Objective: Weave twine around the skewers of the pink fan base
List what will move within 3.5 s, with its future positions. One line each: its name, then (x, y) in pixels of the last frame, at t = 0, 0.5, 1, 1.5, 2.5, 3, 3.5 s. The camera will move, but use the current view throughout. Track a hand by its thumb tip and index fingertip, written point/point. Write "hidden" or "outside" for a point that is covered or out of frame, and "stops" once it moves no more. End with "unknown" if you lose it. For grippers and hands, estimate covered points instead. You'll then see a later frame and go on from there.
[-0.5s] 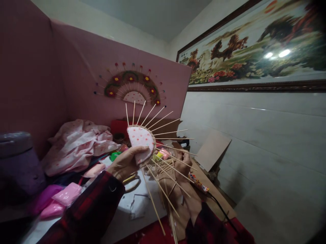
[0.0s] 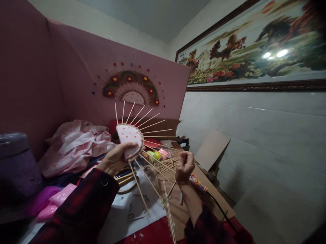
pink fan base with skewers: (130, 141) (143, 145) (154, 156) (150, 151) (135, 146) (148, 155) (149, 156)
jute twine: (162, 152) (165, 154) (168, 157) (166, 153) (167, 148) (168, 158) hidden
left hand: (138, 146)/(140, 140) (146, 150)/(151, 146) (157, 157)/(162, 156) (153, 156)/(156, 153) (138, 152)/(140, 149) (151, 161)/(155, 158) (152, 162)/(157, 157)

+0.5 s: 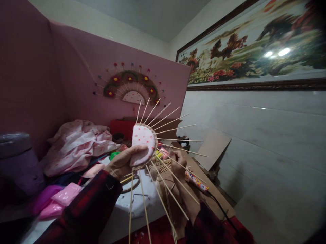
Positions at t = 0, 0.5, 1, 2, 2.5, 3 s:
pink fan base with skewers: (143, 145) (155, 156) (151, 150) (136, 146) (149, 155) (150, 155)
left hand: (146, 149)/(151, 146) (158, 157)/(163, 156) (153, 155)/(156, 152) (139, 152)/(141, 149) (151, 161)/(156, 157) (152, 162)/(158, 157)

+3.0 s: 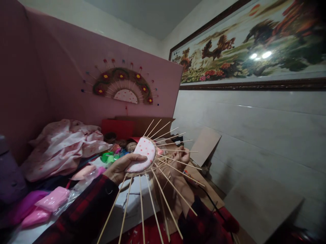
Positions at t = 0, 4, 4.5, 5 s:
pink fan base with skewers: (143, 155) (157, 166) (159, 165) hidden
left hand: (145, 160)/(151, 156) (149, 155)/(146, 157) (150, 154)/(149, 155) (150, 163)/(147, 167)

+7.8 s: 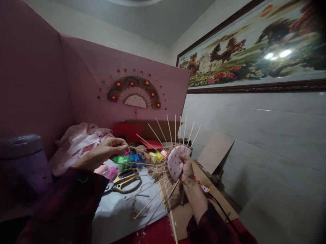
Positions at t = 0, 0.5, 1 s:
jute twine: (145, 154) (145, 154) (159, 171)
left hand: (131, 148)/(126, 153) (131, 145)/(127, 149) (147, 176)/(148, 182)

